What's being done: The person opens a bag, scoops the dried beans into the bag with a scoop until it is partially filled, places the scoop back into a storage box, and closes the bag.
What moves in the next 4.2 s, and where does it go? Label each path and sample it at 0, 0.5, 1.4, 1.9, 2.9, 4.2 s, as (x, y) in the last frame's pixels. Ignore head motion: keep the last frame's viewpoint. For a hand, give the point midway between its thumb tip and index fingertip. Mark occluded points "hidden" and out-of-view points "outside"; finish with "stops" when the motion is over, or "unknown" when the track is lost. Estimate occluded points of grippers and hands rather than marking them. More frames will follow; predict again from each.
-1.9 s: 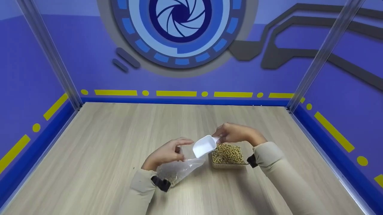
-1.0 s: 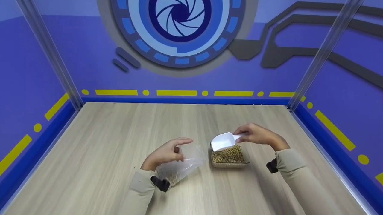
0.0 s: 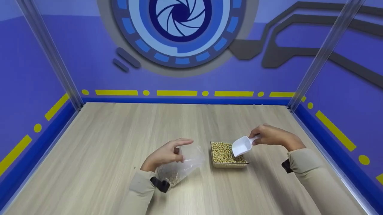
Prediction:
white plastic scoop: (242, 146) (244, 145) (242, 149) (240, 150) (236, 150) (232, 151)
right hand: (253, 145) (254, 144) (250, 147) (248, 148) (245, 150) (240, 152)

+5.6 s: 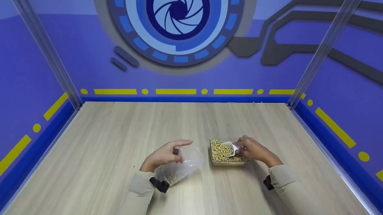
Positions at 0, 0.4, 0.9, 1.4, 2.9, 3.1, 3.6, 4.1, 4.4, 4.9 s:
white plastic scoop: (229, 149) (229, 149) (229, 148) (230, 149) (229, 149) (229, 149) (228, 147) (229, 144) (226, 143) (221, 143)
right hand: (236, 150) (237, 149) (237, 150) (238, 150) (239, 149) (240, 149) (240, 148) (239, 145) (237, 144) (232, 143)

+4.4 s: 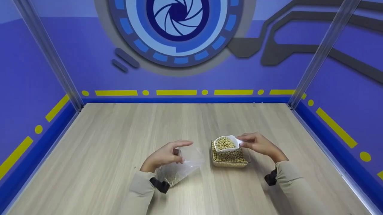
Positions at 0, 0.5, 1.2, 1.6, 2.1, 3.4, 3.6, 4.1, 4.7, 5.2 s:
white plastic scoop: (227, 143) (222, 143) (212, 145) (207, 147) stops
right hand: (238, 144) (233, 144) (223, 144) (219, 146) stops

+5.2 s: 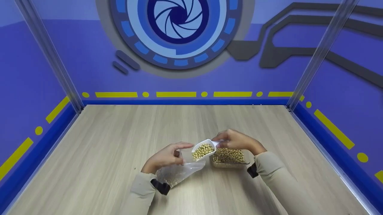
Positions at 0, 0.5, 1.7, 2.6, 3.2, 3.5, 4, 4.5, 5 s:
white plastic scoop: (205, 149) (204, 150) (203, 150) (206, 149) (216, 147) (223, 146) (235, 145) (243, 147) (247, 149)
right hand: (216, 147) (216, 147) (215, 147) (217, 146) (227, 145) (234, 144) (246, 143) (254, 144) (256, 145)

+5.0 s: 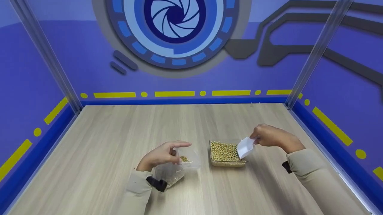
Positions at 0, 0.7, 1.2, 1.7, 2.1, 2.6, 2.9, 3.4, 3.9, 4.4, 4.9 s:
white plastic scoop: (246, 147) (245, 148) (241, 150) (239, 151) (237, 151) (234, 151) (232, 152) (229, 151) stops
right hand: (255, 144) (253, 144) (251, 146) (247, 149) (246, 150) (244, 153) (243, 153) (238, 151) (238, 150) (235, 151) (235, 150)

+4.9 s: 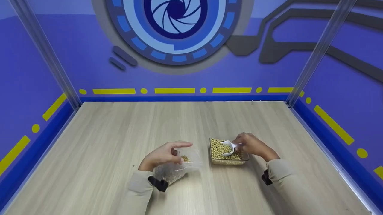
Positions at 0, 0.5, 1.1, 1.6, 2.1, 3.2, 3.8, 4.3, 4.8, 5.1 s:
white plastic scoop: (227, 148) (227, 147) (227, 148) (228, 148) (228, 148) (227, 147) (227, 145) (226, 142) (220, 142) (216, 143)
right hand: (235, 148) (235, 147) (235, 148) (235, 148) (236, 148) (237, 146) (237, 144) (237, 141) (231, 141) (227, 142)

